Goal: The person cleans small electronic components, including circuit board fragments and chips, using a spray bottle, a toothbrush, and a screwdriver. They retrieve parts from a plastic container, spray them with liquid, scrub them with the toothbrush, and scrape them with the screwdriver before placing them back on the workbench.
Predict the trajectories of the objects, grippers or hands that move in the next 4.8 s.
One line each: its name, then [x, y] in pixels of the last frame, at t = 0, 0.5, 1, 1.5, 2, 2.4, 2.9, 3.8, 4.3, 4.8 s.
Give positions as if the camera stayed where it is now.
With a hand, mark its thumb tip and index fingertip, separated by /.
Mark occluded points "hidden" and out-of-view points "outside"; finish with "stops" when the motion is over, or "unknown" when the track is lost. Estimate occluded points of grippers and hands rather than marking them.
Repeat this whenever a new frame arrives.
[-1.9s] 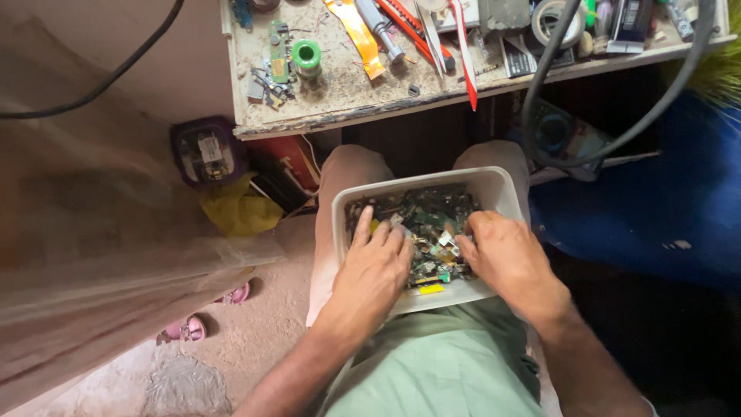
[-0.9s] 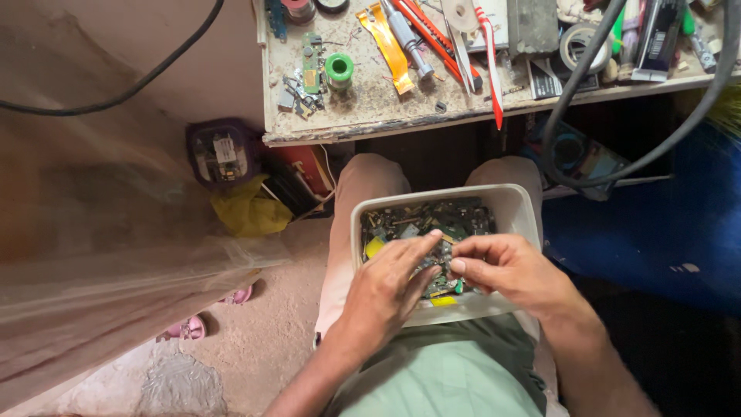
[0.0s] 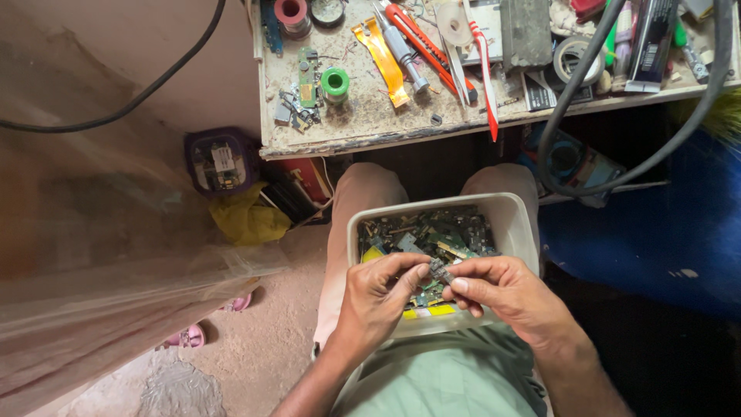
small circuit board fragment: [440, 271] [440, 268] [439, 268] [443, 281] [438, 283] [435, 283] [436, 282] [460, 272] [448, 271] [434, 256]
left hand: [423, 271]/[424, 262] [412, 261]/[421, 267] [424, 268]/[419, 262] [427, 284]/[427, 278] [423, 283]/[423, 274] [417, 281]/[422, 277] [419, 289]/[414, 274] [352, 283]/[356, 285] [288, 275]/[280, 266] [421, 265]/[418, 245]
right hand: [461, 283]/[447, 278] [464, 275]/[458, 281] [464, 280]/[452, 273] [469, 283]/[455, 272] [461, 299]/[454, 284] [460, 300]/[454, 285] [467, 302]/[461, 289] [480, 275]/[468, 270] [471, 273]/[459, 263] [456, 264]/[444, 247]

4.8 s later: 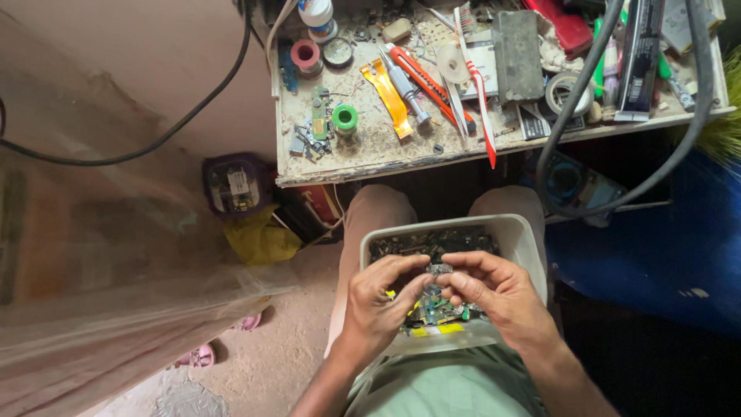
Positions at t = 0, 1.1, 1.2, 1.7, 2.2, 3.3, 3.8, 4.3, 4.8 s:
small circuit board fragment: [439, 271] [431, 262] [427, 264] [397, 164] [394, 137] [375, 139] [371, 150] [374, 141] [383, 141]
red and white toothbrush: [478, 86] [478, 86] [478, 86] [478, 86] [478, 86] [429, 188] [419, 184] [422, 183] [431, 190]
left hand: [427, 280]/[424, 260] [418, 268]/[420, 246] [416, 260]/[419, 236] [388, 157]/[389, 145] [381, 134]/[382, 121] [360, 141]/[369, 132] [362, 152]/[367, 139] [360, 140]/[367, 130] [362, 132]/[367, 123]
right hand: [460, 278]/[448, 262] [443, 275]/[437, 263] [435, 279]/[433, 264] [436, 208]/[428, 193] [515, 126]/[522, 112] [464, 217]/[453, 202] [457, 222]/[445, 205] [457, 221]/[431, 215] [449, 221]/[421, 212]

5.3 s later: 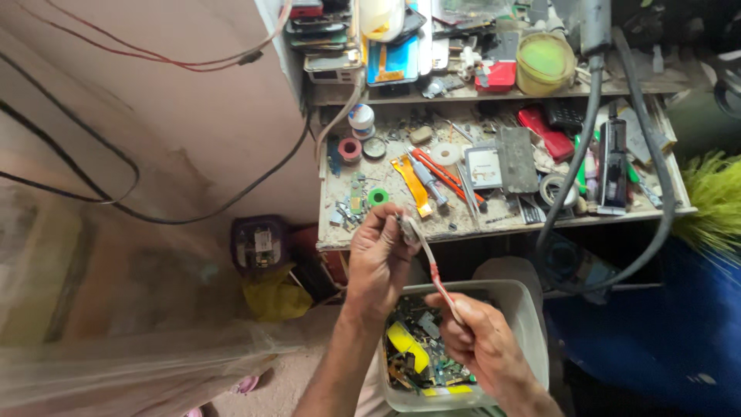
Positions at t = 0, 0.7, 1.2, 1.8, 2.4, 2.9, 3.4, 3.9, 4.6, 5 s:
small circuit board fragment: [405, 227] [401, 219] [408, 224] [404, 216] [400, 215] [399, 214] [405, 212] [405, 206] stops
red and white toothbrush: [434, 271] [466, 265] [434, 251] [439, 262] [457, 260] [426, 243] [484, 144] [461, 141] stops
left hand: [391, 219]/[397, 212] [386, 213]/[389, 206] [400, 218]/[405, 210] [391, 211]/[398, 205] [386, 211]/[392, 204] [393, 210]/[398, 204] [400, 204]/[396, 195] [403, 218]/[400, 200] stops
right hand: [460, 297]/[430, 298] [486, 306]/[462, 292] [459, 294]/[453, 273] [463, 299]/[445, 283] [480, 300]/[464, 281] [457, 286]/[451, 266] [486, 170]/[495, 148] [473, 186]/[476, 173] [485, 185]/[490, 177] [530, 177]/[531, 166]

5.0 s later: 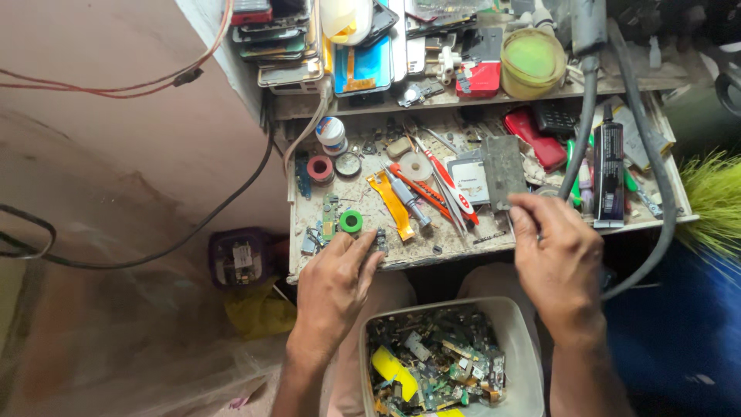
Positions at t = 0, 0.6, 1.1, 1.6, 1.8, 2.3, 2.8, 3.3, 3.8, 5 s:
orange utility knife: [423, 192] [418, 184] [445, 157] [474, 257] [481, 263] [456, 277] [459, 280] [459, 278] stops
right hand: [513, 211]/[514, 199] [426, 210]/[437, 203] [440, 181]/[449, 171] [492, 303]/[464, 250] [468, 277]/[458, 254] [436, 278]/[430, 257] [444, 288]/[428, 271] [444, 286]/[425, 270] stops

